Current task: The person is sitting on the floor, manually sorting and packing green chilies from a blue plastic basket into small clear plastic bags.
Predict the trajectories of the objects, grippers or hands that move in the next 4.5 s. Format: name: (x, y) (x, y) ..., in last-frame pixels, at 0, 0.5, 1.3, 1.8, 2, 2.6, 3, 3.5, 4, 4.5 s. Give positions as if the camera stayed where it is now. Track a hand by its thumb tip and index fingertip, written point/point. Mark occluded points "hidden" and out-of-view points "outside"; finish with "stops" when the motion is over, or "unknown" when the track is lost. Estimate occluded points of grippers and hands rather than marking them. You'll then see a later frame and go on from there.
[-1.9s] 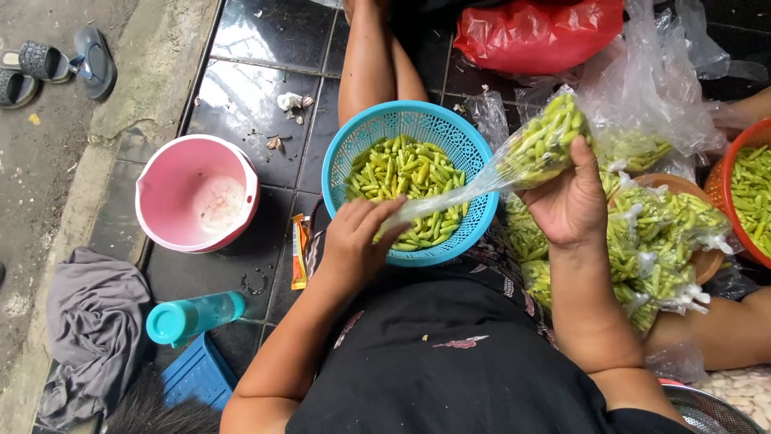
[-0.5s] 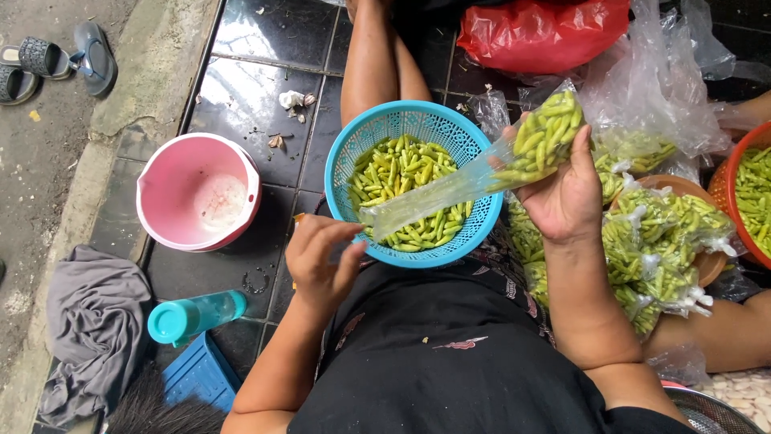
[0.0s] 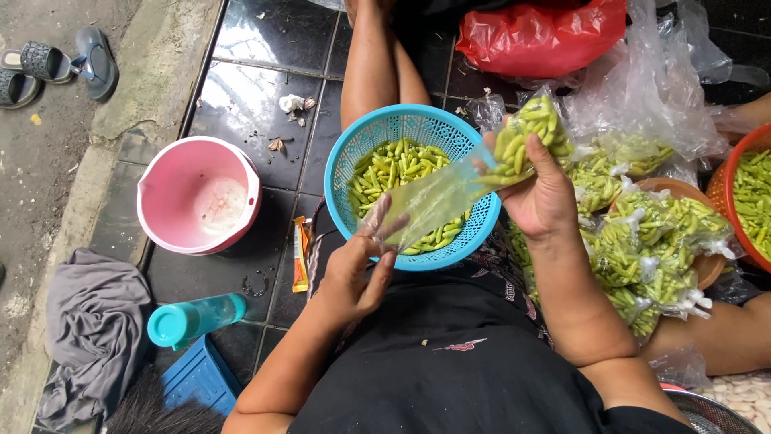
clear plastic bag of green chilies: (506, 157) (568, 108) (590, 102) (559, 79) (554, 72) (549, 59) (529, 71) (536, 72) (531, 82) (523, 81)
left hand: (395, 255)/(394, 260) (350, 219)/(316, 184) (350, 229)/(339, 196) (348, 229)/(339, 197) (348, 229)/(338, 197) (349, 233)/(338, 197) stops
right hand: (533, 136)/(524, 124) (566, 110)/(610, 66) (580, 96)/(632, 43) (554, 77)/(592, 27) (546, 71)/(594, 10) (537, 61)/(580, 2) (529, 70)/(574, 8) (541, 72)/(573, 23) (544, 75)/(558, 39) (540, 82)/(562, 32)

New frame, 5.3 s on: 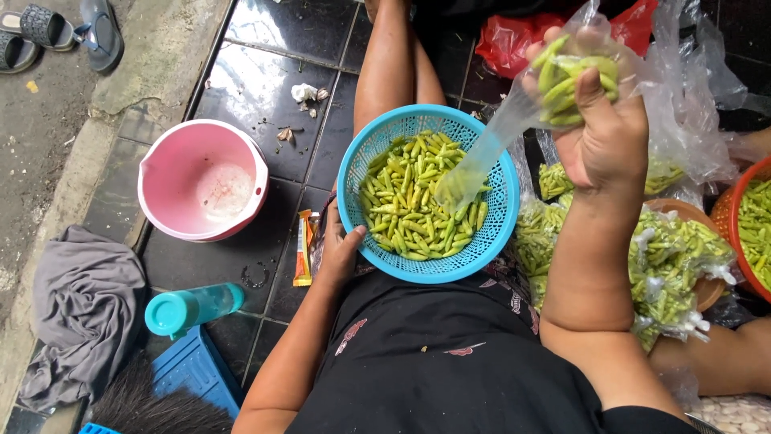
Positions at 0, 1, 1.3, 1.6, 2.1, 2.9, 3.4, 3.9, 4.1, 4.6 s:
clear plastic bag of green chilies: (552, 92) (540, 90) (539, 91) (531, 82) (489, 113) (583, 95) (531, 132) (618, 115) stops
left hand: (360, 232)/(350, 195) (361, 230)/(352, 195) (361, 230)/(352, 195) (362, 230)/(352, 195) (360, 232)/(350, 194) (352, 237)/(343, 191) (352, 232)/(350, 196) (389, 173)/(397, 142) (418, 168)/(417, 157) (429, 159)/(430, 154)
right hand: (590, 74)/(586, 36) (583, 63)/(578, 24) (589, 61)/(579, 19) (591, 48)/(580, 2) (522, 102)/(522, 81) (709, 72)/(681, 9) (578, 106)/(573, 89) (676, 177)/(682, 164) (668, 197)/(676, 188) (674, 215)/(682, 208)

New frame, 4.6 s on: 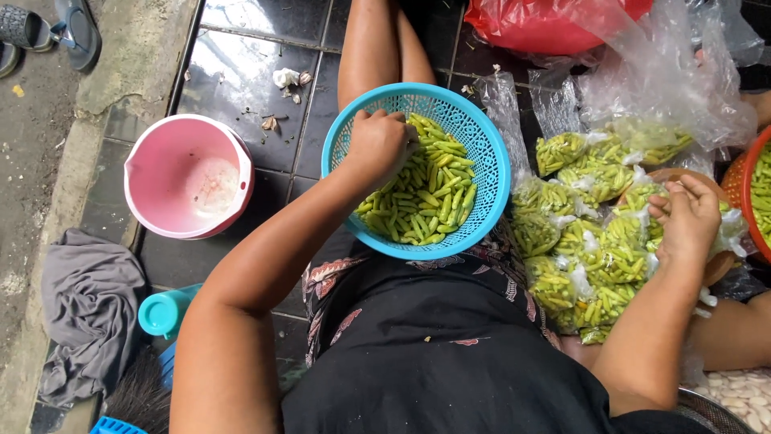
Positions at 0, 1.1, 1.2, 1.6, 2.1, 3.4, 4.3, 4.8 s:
clear plastic bag of green chilies: (561, 152) (561, 152) (561, 152) (561, 152) (552, 147) (471, 232) (482, 226) (490, 205)
left hand: (411, 145)/(412, 139) (398, 261)/(399, 259) (399, 245)/(399, 245) (281, 151)/(278, 141) (271, 145)/(260, 120) (444, 238)/(449, 189) (407, 217)/(402, 242) (341, 242)/(338, 260)
right hand: (676, 185)/(685, 177) (651, 203)/(655, 191) (658, 206)/(664, 192) (648, 215)/(659, 194) (531, 148)/(559, 129) (497, 263)/(479, 269) (546, 290)/(493, 179) (559, 194)/(515, 176)

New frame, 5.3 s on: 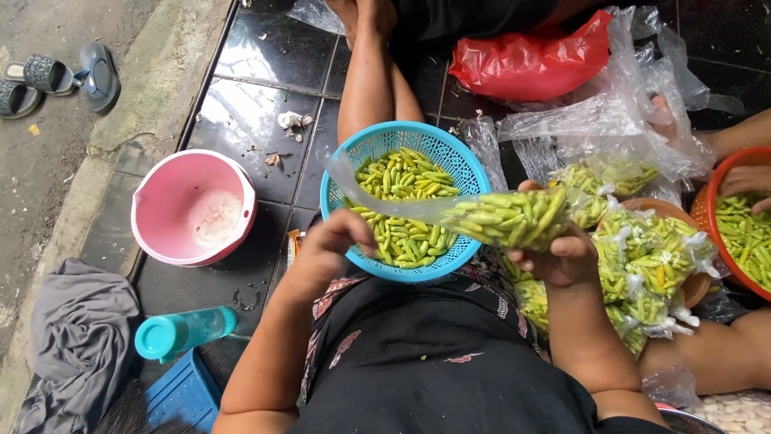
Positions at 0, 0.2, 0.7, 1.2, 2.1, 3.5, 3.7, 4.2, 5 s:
clear plastic bag of green chilies: (494, 217) (471, 220) (457, 204) (479, 175) (490, 155) (485, 166) (484, 166) (495, 155) (520, 130)
left hand: (331, 272)/(366, 242) (423, 276)/(427, 234) (365, 211)/(356, 203) (347, 203)/(357, 215) (365, 234)/(365, 240) (390, 239)/(371, 256) (391, 249)/(376, 265) (388, 248)/(370, 219) (341, 225)/(283, 195)
right hand: (558, 245)/(526, 181) (533, 240)/(499, 192) (526, 209)/(481, 188) (528, 193)/(519, 167) (512, 144)/(510, 127) (503, 152)/(503, 137) (501, 155)/(501, 138) (523, 141)/(511, 118) (508, 139)/(549, 95)

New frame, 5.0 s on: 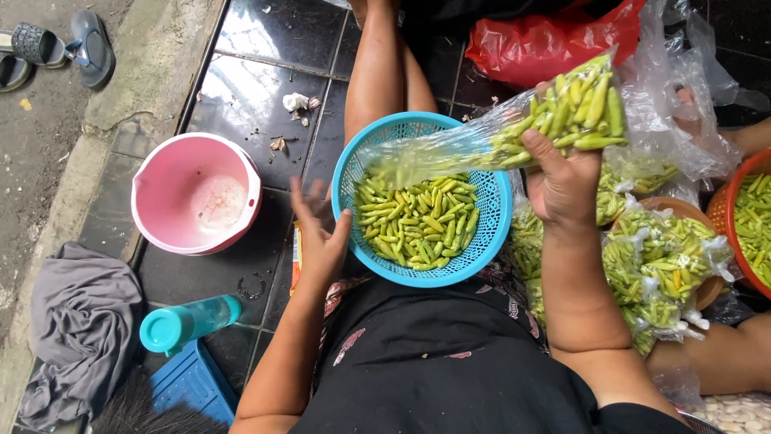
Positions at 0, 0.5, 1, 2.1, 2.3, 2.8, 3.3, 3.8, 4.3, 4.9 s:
clear plastic bag of green chilies: (548, 124) (579, 121) (590, 119) (582, 119) (584, 121) (605, 123) (594, 129) (602, 134) (610, 150) (604, 150)
left hand: (350, 215)/(290, 181) (345, 223)/(339, 184) (344, 225)/(336, 185) (344, 225)/(336, 187) stops
right hand: (532, 131)/(581, 86) (562, 135)/(614, 86) (571, 132)/(622, 82) (560, 131)/(604, 87) (558, 138)/(604, 89) (581, 136)/(631, 80) (569, 150)/(613, 94) (569, 158)/(613, 94) (576, 177)/(620, 107) (568, 176)/(625, 105)

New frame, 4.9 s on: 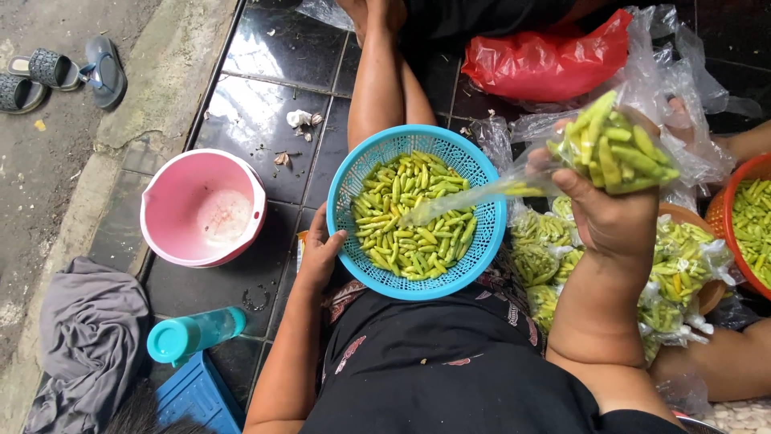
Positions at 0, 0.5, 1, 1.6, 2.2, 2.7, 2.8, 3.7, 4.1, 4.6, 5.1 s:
clear plastic bag of green chilies: (590, 154) (590, 151) (582, 136) (573, 134) (576, 141) (556, 141) (555, 143) (551, 152) (539, 153) (545, 149) (552, 163)
right hand: (557, 181)/(608, 111) (557, 178)/(604, 111) (550, 161)/(594, 93) (545, 152)/(591, 85) (546, 154)/(596, 94) (525, 156)/(566, 93) (523, 162)/(566, 98) (522, 168)/(550, 106) (524, 153)/(556, 100) (545, 135)/(582, 85) (554, 151)/(586, 111)

